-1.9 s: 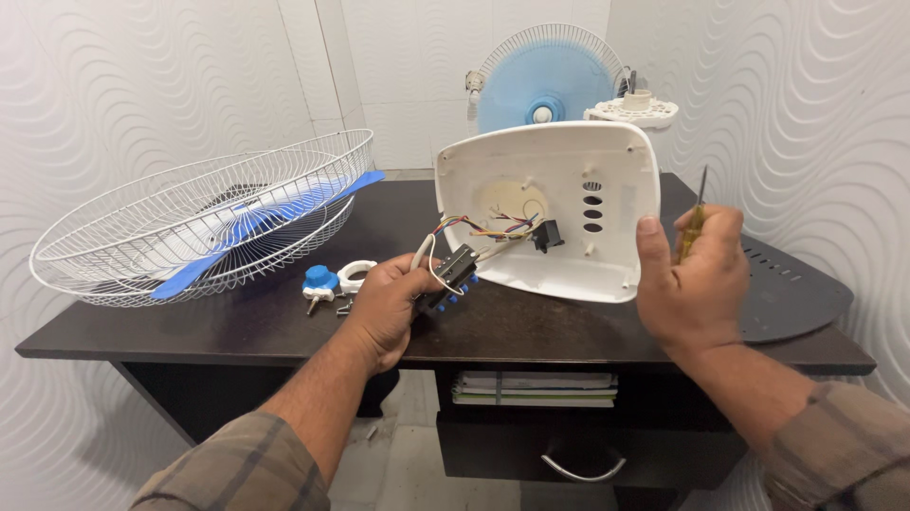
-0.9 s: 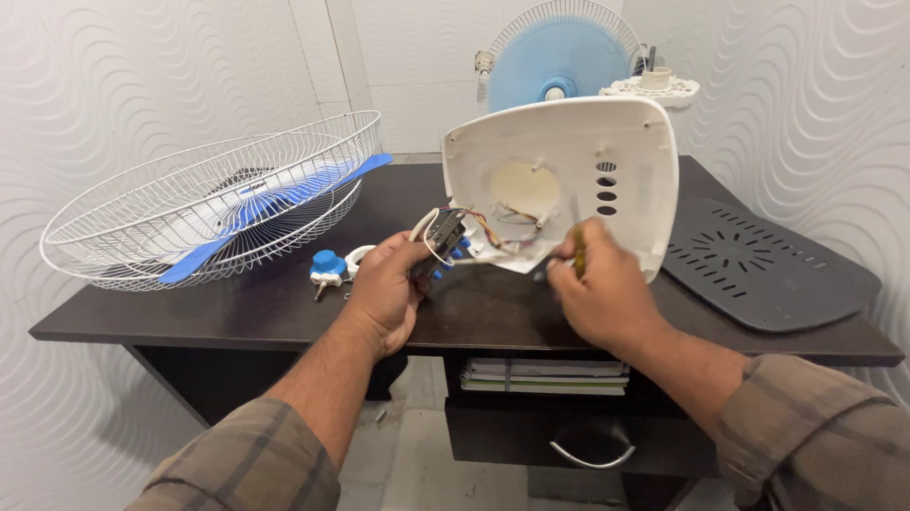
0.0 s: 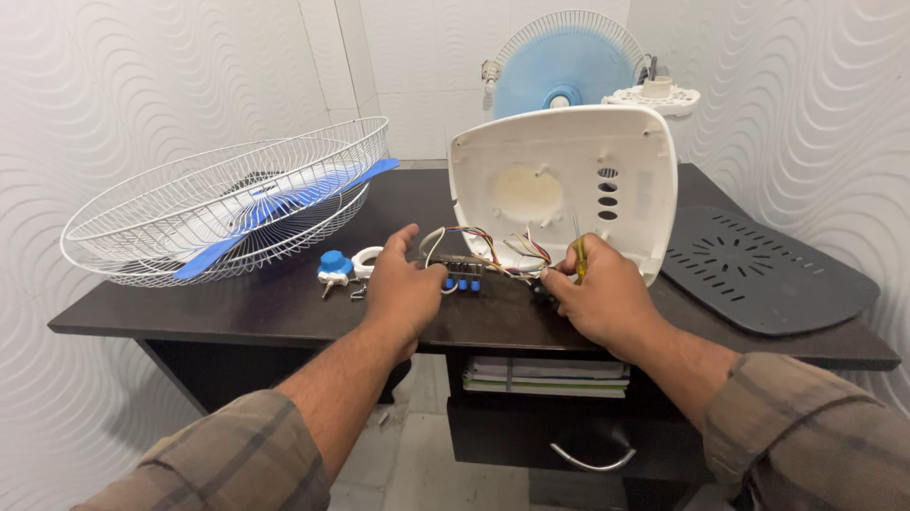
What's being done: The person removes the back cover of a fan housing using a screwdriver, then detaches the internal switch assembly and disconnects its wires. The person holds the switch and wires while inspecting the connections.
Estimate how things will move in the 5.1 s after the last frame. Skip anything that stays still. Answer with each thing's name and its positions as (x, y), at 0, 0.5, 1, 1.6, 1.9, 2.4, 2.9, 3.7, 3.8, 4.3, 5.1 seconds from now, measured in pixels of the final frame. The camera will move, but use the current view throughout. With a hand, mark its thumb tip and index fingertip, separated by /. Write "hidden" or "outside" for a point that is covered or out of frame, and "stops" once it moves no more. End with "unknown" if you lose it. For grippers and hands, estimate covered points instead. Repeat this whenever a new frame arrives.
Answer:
wired switch assembly with blue buttons: (461, 271) (505, 283) (506, 275) (484, 251) (501, 269) (522, 266) (527, 259) (523, 264) (528, 258) (528, 268) (518, 268)
left hand: (438, 276)/(414, 233) (517, 305)/(522, 246) (492, 284)/(494, 266) (446, 212)/(450, 209) (456, 244)/(455, 245) (455, 250)/(456, 253) (451, 253)/(408, 262) (483, 247)/(479, 252) (474, 257)/(464, 251) (508, 287)/(503, 226) (494, 262)/(486, 274)
right hand: (543, 273)/(567, 275) (534, 298)/(565, 282) (533, 287)/(569, 285) (537, 281)/(572, 278) (531, 289)/(557, 271) (537, 288)/(568, 280) (541, 287)/(575, 271) (536, 285)/(571, 274) (543, 278)/(572, 269) (551, 268)/(566, 270) (547, 271)/(558, 276)

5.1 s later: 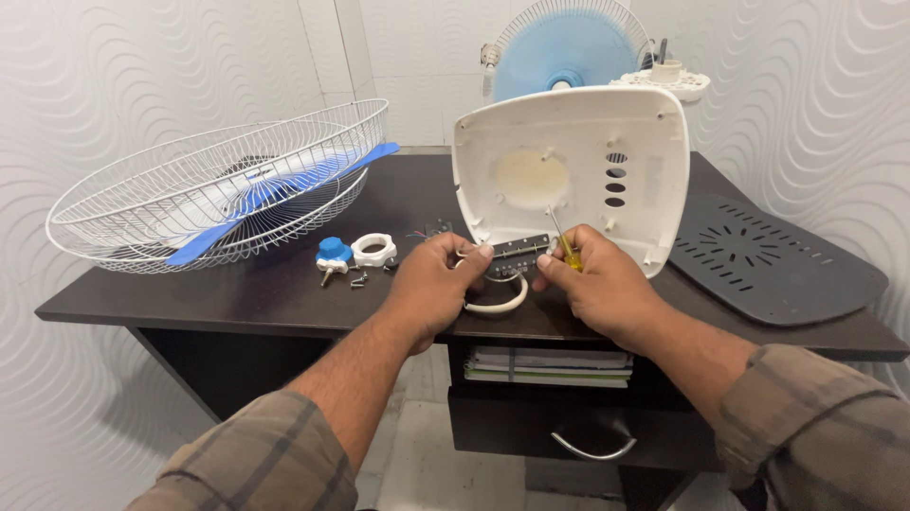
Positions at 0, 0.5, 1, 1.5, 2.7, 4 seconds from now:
yellow-handled screwdriver: (567, 250) (559, 244) (549, 260) (598, 246) stops
left hand: (490, 251)/(482, 263) (504, 266)/(499, 261) (504, 254)/(500, 259) stops
right hand: (544, 260)/(555, 265) (560, 247)/(540, 265) (566, 275)/(544, 239) (557, 248)/(553, 241) (553, 257)/(551, 245) (551, 258)/(548, 249)

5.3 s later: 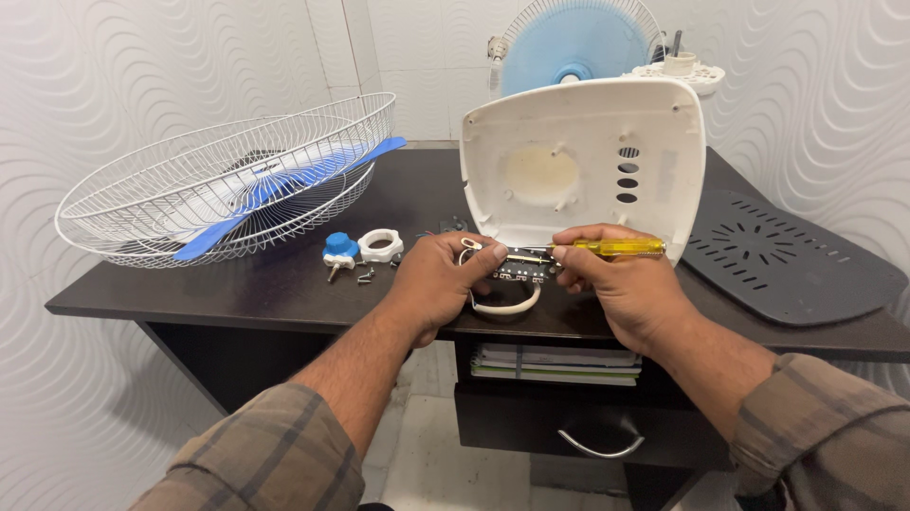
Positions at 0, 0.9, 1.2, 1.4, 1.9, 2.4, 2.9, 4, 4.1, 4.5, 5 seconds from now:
yellow-handled screwdriver: (600, 247) (578, 257) (578, 256) (588, 253) (575, 237) (590, 243) stops
wired switch assembly with blue buttons: (519, 264) (506, 245) (507, 245) (499, 233) (499, 230) (506, 246) (509, 253) (506, 257) (506, 258) stops
left hand: (504, 253)/(504, 254) (486, 234)/(487, 240) (486, 235)/(487, 241) (473, 221)/(481, 244) (465, 211)/(477, 247) (478, 217)/(482, 258) (494, 249)/(506, 241) (494, 246)/(495, 242) (495, 245)/(496, 241) (495, 257)/(494, 238) (494, 261)/(499, 254)
right hand: (557, 253)/(555, 244) (539, 270)/(533, 262) (541, 268)/(534, 258) (546, 257)/(540, 255) (518, 253)/(541, 232) (539, 244)/(555, 238) (534, 240)/(556, 243) (528, 244)/(549, 248) stops

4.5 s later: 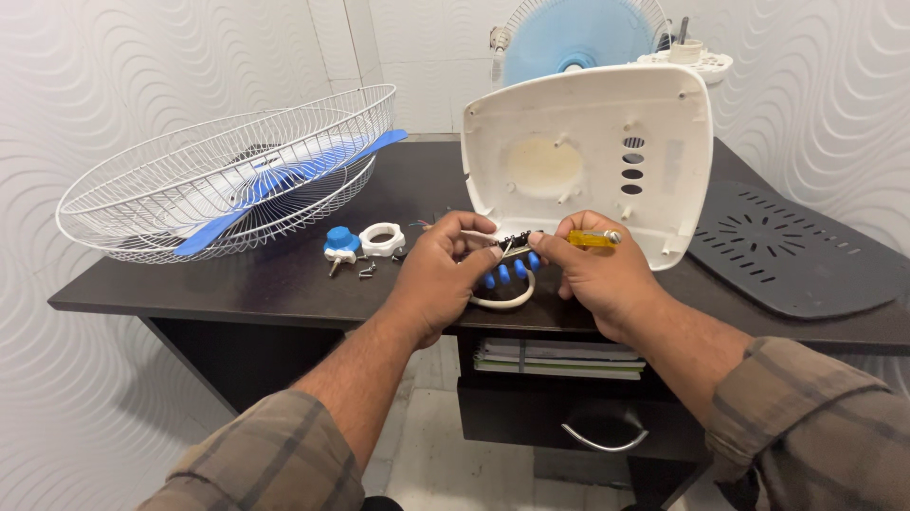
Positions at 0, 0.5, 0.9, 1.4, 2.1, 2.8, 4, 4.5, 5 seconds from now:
left hand: (496, 254)/(495, 235) (496, 258)/(501, 251) (497, 255)/(502, 252) (482, 242)/(486, 239) (493, 249)/(494, 247) (488, 244)/(488, 240) (508, 247)/(499, 255) (495, 232)/(489, 237) (498, 249)/(495, 248)
right hand: (533, 239)/(553, 244) (530, 242)/(557, 246) (527, 239)/(537, 245) (533, 234)/(536, 247) (533, 237)/(535, 251) (538, 237)/(543, 243) stops

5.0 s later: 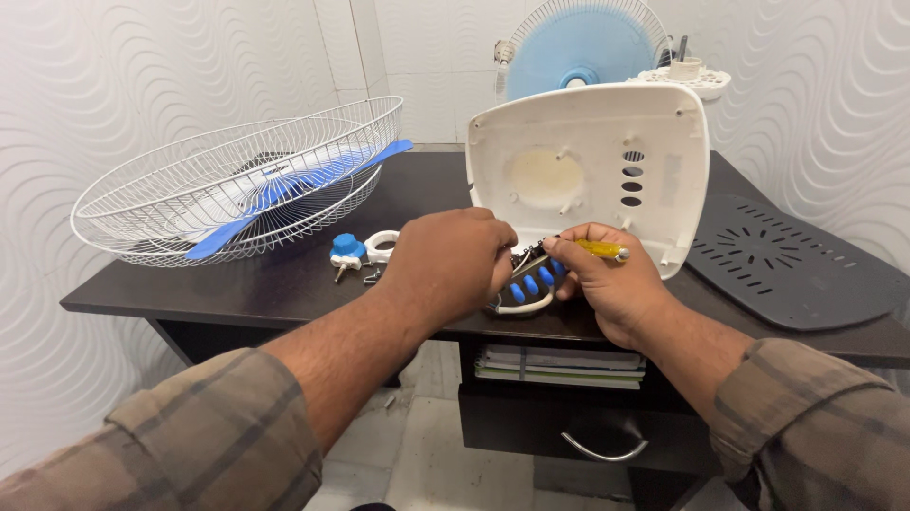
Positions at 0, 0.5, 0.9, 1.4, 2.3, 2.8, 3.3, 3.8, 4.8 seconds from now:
left hand: (504, 253)/(502, 252) (502, 253)/(498, 255) (504, 249)/(502, 256) (499, 257)/(502, 258) (502, 244)/(495, 247) (488, 233)/(485, 236) (504, 253)/(501, 254) (506, 241)/(503, 240) (514, 258)/(509, 262)

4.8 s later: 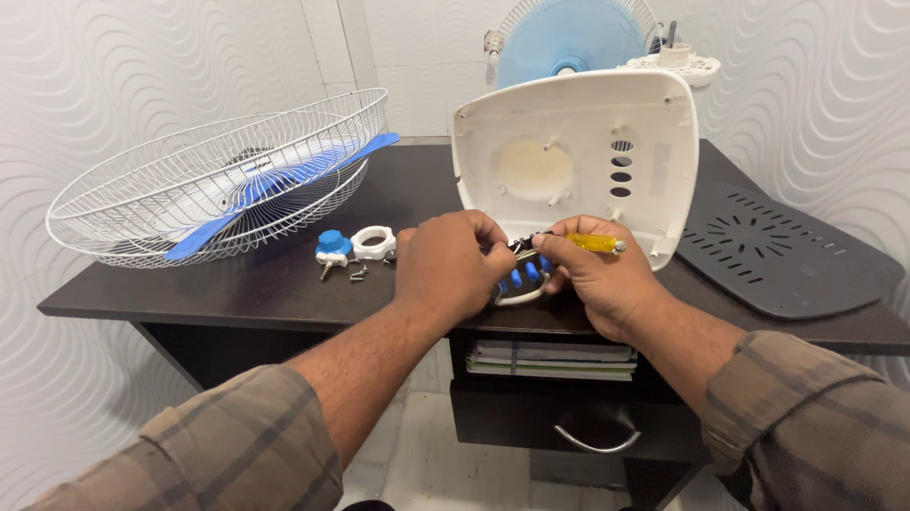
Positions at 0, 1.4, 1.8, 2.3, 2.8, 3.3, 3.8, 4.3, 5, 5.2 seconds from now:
left hand: (506, 252)/(500, 256) (490, 226)/(488, 212) (431, 196)/(432, 186) (499, 247)/(505, 243) (500, 246)/(502, 250) (498, 249)/(495, 257) (497, 245)/(493, 243) (498, 252)/(503, 240) (506, 255)/(498, 256) (500, 256)/(496, 259)

